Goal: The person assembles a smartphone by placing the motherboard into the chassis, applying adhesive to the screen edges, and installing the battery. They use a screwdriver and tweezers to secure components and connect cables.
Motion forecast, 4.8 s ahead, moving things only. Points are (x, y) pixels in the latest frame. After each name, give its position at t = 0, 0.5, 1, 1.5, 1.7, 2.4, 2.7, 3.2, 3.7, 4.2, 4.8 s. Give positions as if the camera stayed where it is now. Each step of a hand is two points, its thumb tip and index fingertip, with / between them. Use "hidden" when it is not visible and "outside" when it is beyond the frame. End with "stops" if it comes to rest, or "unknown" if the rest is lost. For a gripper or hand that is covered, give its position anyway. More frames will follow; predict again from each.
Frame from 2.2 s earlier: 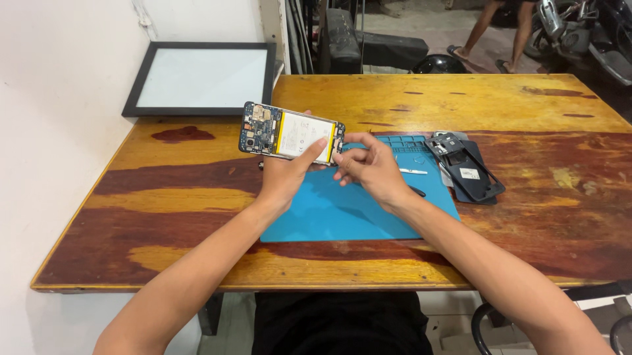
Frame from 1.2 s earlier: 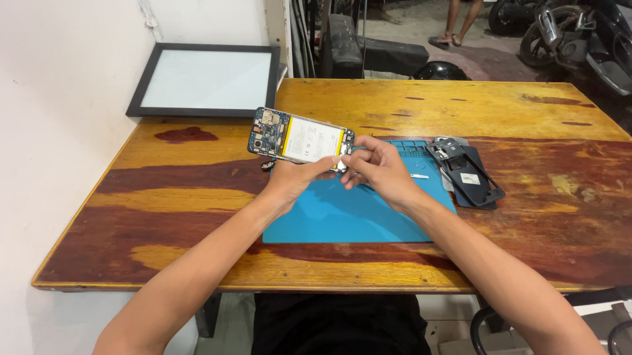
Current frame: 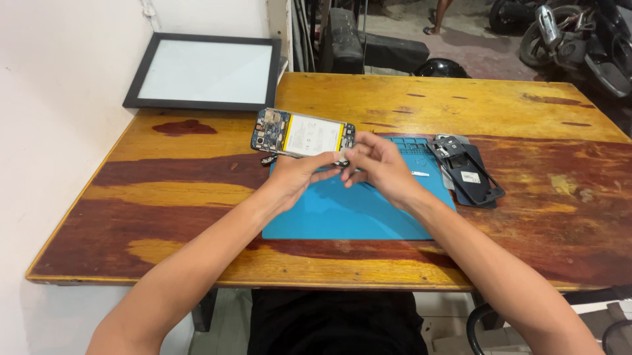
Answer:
left hand: (335, 155)/(336, 142) (326, 145)/(331, 140) (332, 147)/(333, 140) (333, 152)/(334, 142) stops
right hand: (351, 149)/(344, 150) (345, 155)/(341, 151) (348, 153)/(341, 149) (345, 156)/(342, 152) (343, 159)/(343, 153) (345, 156)/(342, 150) (345, 156)/(341, 149) (339, 164)/(338, 155) stops

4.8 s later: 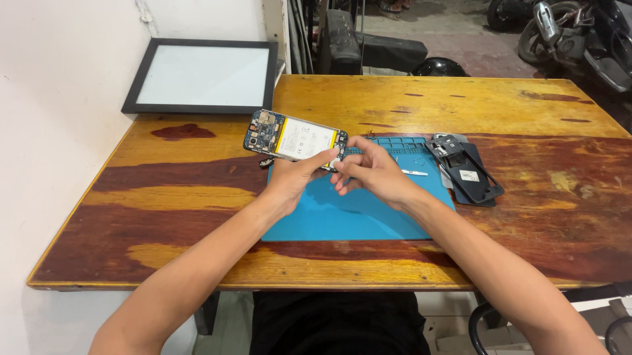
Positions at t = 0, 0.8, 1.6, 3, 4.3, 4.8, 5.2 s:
opened smartphone with white battery: (295, 139) (326, 158) (349, 190) (330, 220) stops
small black speaker module: (267, 163) (267, 163) (267, 163) (267, 163) (318, 139) (332, 136) (336, 148)
silver screwdriver: hidden hidden hidden (361, 179) (421, 148) (390, 167) (410, 162)
metal tweezers: (414, 173) (414, 173) (414, 173) (414, 173) (414, 173) (380, 166) (402, 161)
long black pry tool: (411, 189) (411, 189) (411, 189) (411, 189) (411, 189) (444, 201) (457, 206)
black motherboard cover plate: (388, 161) (388, 161) (388, 161) (388, 161) (446, 164) hidden hidden
left hand: (332, 153)/(329, 142) (346, 194)/(346, 167) (275, 109)/(286, 117) (324, 243)/(333, 202) (319, 145)/(313, 139) (332, 146)/(331, 131) (335, 144)/(337, 131)
right hand: (339, 163)/(338, 155) (348, 149)/(346, 155) (343, 165)/(347, 182) (370, 153)/(376, 152) (424, 165)/(428, 160) (392, 179)/(390, 168) (412, 180)/(414, 169)

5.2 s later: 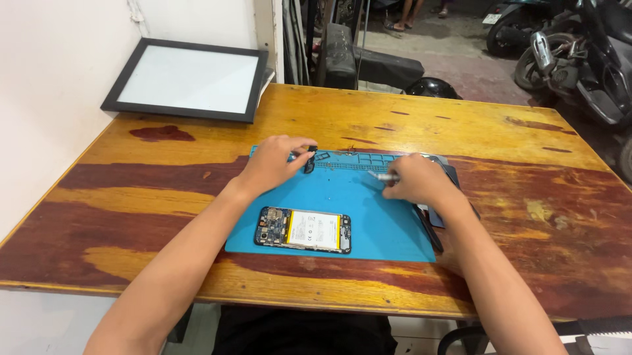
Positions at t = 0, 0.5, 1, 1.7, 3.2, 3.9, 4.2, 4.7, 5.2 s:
small black speaker module: (310, 159) (326, 153) (331, 158) (333, 162) (329, 171) (326, 171) (325, 170) (323, 170) (331, 166)
metal tweezers: (378, 177) (391, 181) stops
left hand: (312, 155)/(316, 142) (322, 156)/(319, 149) (321, 160)/(327, 145) (325, 170)/(333, 155) (320, 178)/(328, 171) (321, 181)/(328, 165) (321, 180)/(323, 166) (320, 178)/(320, 167) (328, 176)/(326, 163)
right hand: (389, 196)/(393, 185) (398, 190)/(406, 185) stops

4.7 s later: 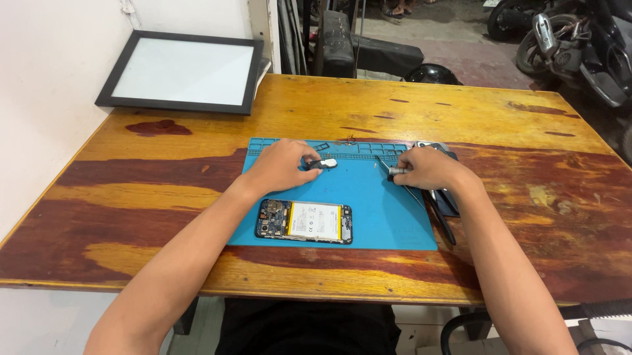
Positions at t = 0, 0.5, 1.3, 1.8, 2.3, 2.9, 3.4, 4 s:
small black speaker module: (322, 164) (331, 160) (339, 155) (322, 176) (320, 182) (325, 170) stops
silver screwdriver: (398, 171) (397, 171) (397, 170) (397, 169) (398, 172) (398, 171) (352, 172) (351, 175)
left hand: (320, 172)/(319, 161) (327, 169)/(325, 156) (334, 165)/(332, 153) (312, 178)/(323, 168) (311, 182)/(323, 173) (319, 164)/(318, 163) (323, 158)/(314, 168) (322, 155)/(308, 171)
right hand: (398, 182)/(403, 178) (397, 182)/(402, 176) (397, 181)/(402, 174) (397, 180)/(401, 174) (398, 181)/(403, 174) (398, 182)/(403, 176) (340, 184)/(337, 163) (345, 181)/(336, 172)

